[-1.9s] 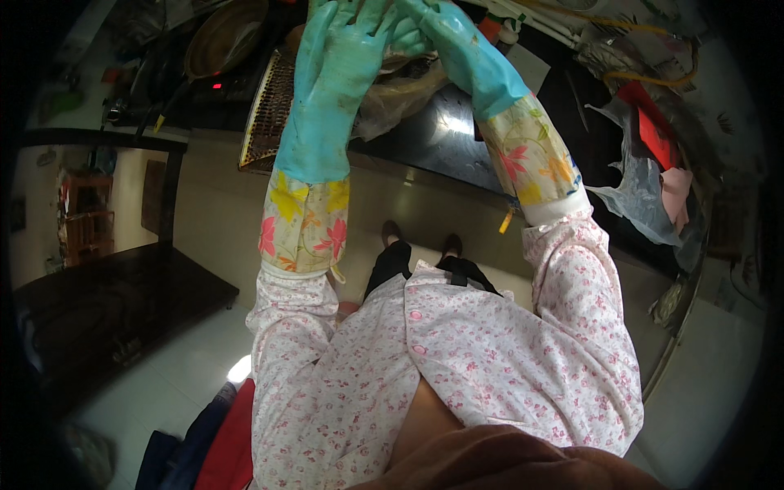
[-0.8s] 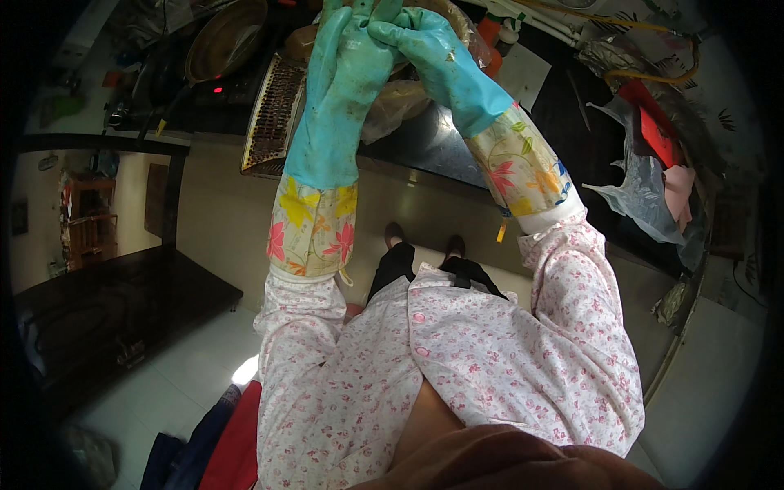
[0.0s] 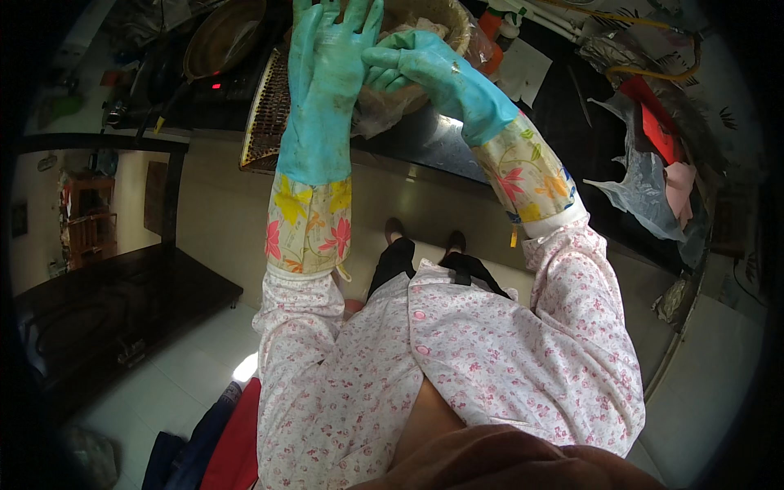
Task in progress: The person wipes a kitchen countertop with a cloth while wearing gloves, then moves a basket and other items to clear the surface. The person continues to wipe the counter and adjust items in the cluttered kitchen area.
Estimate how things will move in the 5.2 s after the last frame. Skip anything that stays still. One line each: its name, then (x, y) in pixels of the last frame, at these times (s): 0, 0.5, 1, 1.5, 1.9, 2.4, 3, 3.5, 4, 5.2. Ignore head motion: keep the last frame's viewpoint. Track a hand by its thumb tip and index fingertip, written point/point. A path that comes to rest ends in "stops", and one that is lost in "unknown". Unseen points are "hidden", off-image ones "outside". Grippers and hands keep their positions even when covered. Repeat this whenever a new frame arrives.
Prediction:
left hand: (310, 16)/outside (338, 13)/outside (343, 9)/outside (338, 11)/outside (348, 39)/outside (375, 41)/outside (354, 28)/outside (345, 11)/outside (342, 16)/outside (335, 12)/outside
right hand: (373, 53)/(369, 61) (387, 28)/(371, 38) (366, 45)/(360, 47) (373, 36)/(366, 33) (369, 37)/(367, 31) (373, 36)/(372, 33) (378, 43)/(376, 42) (376, 47)/(374, 45) (378, 43)/(375, 39) (361, 37)/(361, 30)

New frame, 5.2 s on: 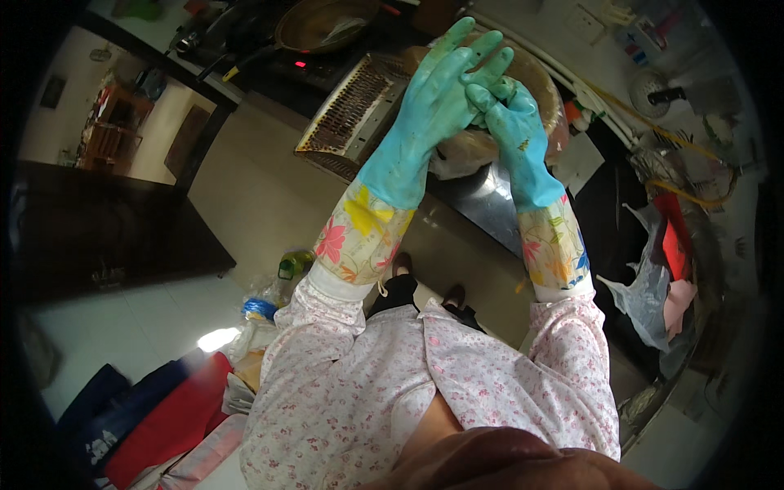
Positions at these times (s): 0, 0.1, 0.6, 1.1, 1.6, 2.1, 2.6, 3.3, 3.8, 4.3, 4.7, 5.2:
left hand: (469, 59)/(481, 29) (429, 43)/(445, 12) (392, 27)/outside (360, 33)/outside (241, 53)/(237, 26) (227, 55)/(236, 36) (217, 38)/(196, 30) (177, 54)/(175, 40) (164, 65)/(168, 47) (198, 62)/(194, 41) (165, 61)/(166, 50) (138, 63)/(138, 48)
right hand: (476, 90)/(475, 81) (455, 79)/(456, 71) (412, 73)/(411, 71) (410, 123)/(403, 137) (292, 120)/(299, 129) (248, 115)/(256, 122) (208, 91)/(221, 93) (167, 111)/(178, 105) (157, 112)/(165, 110) (188, 88)/(199, 93) (183, 87)/(192, 94) (171, 90)/(181, 94)

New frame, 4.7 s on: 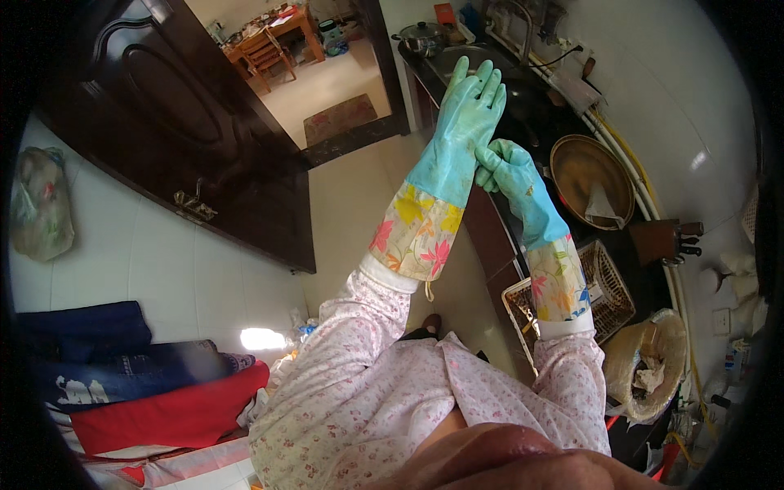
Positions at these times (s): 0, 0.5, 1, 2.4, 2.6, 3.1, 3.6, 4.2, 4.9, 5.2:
left hand: (467, 80)/(465, 59) (458, 55)/(466, 33) (495, 88)/(514, 66) (517, 117)/(511, 90) (519, 129)/(508, 85) (505, 115)/(504, 91) (493, 123)/(510, 106) (492, 129)/(509, 119) (465, 110)/(489, 105) (413, 77)/(429, 62)
right hand: (479, 146)/(479, 162) (481, 149)/(477, 158) (550, 117)/(538, 108) (507, 134)/(511, 131) (505, 136)/(512, 134) (500, 138)/(500, 137) (503, 141)/(508, 143) (501, 148)/(506, 147) (488, 140)/(483, 135) (456, 114)/(458, 109)

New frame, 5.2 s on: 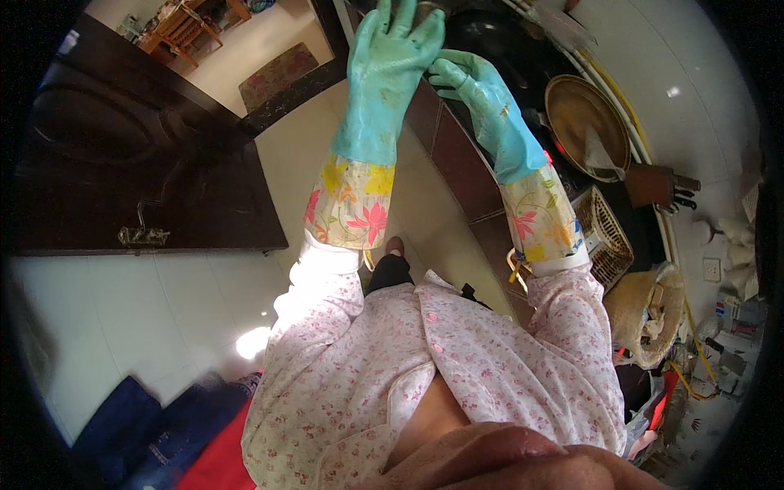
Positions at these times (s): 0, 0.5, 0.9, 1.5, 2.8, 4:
dark brown wooden door: (135, 159) (135, 159) (135, 159) (135, 159) (135, 152) (130, 132)
left hand: (372, 17)/outside (346, 26)/(369, 3) (343, 40)/(354, 28) (374, 72)/(383, 63) (335, 181)/(351, 169) (386, 158)/(410, 144)
right hand: (448, 66)/(440, 54) (380, 51)/(381, 52) (425, 38)/(415, 36) (431, 16)/(417, 19) (322, 43)/(308, 55) (387, 45)/(370, 53)

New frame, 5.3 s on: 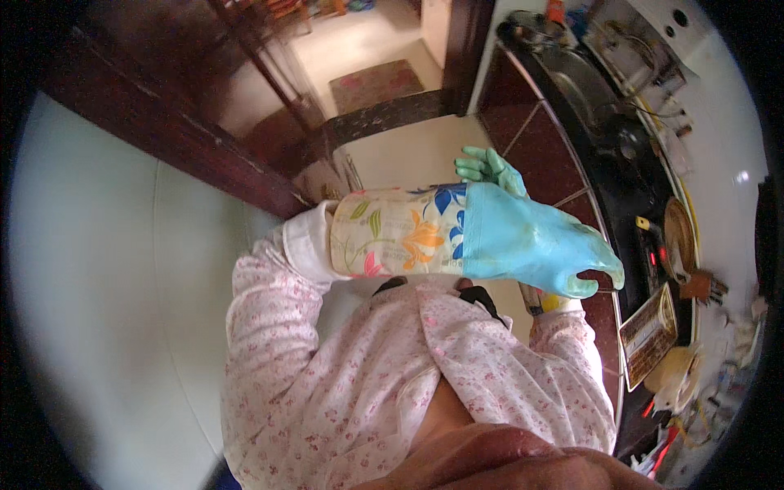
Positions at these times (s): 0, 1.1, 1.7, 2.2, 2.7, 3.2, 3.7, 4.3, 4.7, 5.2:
dark brown wooden door: (214, 104) outside outside outside (623, 76) stops
left hand: (430, 215)/(446, 169) (636, 126)/(644, 137) (598, 38)/(611, 49) (549, 12)/(565, 20) outside/(559, 3) (548, 7)/(565, 16) (636, 71)/(648, 78) (685, 143)/(694, 152) (690, 193)/(700, 208) (718, 270)/(724, 280)
right hand: (495, 152)/(467, 151) (613, 152)/(595, 138) (617, 140)/(604, 132) (599, 117)/(589, 114) (599, 102)/(590, 101) (599, 111)/(590, 106) (633, 174)/(632, 174) (659, 178)/(658, 182) (677, 221)/(684, 231) (654, 385)/(657, 390)

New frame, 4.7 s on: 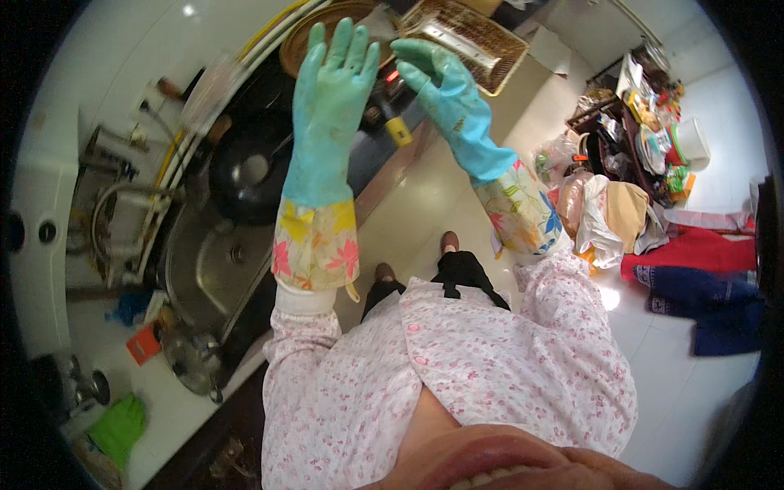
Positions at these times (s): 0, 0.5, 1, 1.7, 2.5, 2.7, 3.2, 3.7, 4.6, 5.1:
left hand: (318, 52)/(325, 23) outside outside outside outside outside outside outside outside outside
right hand: (401, 70)/(399, 48) (568, 36)/(563, 25) outside outside outside outside outside outside outside outside

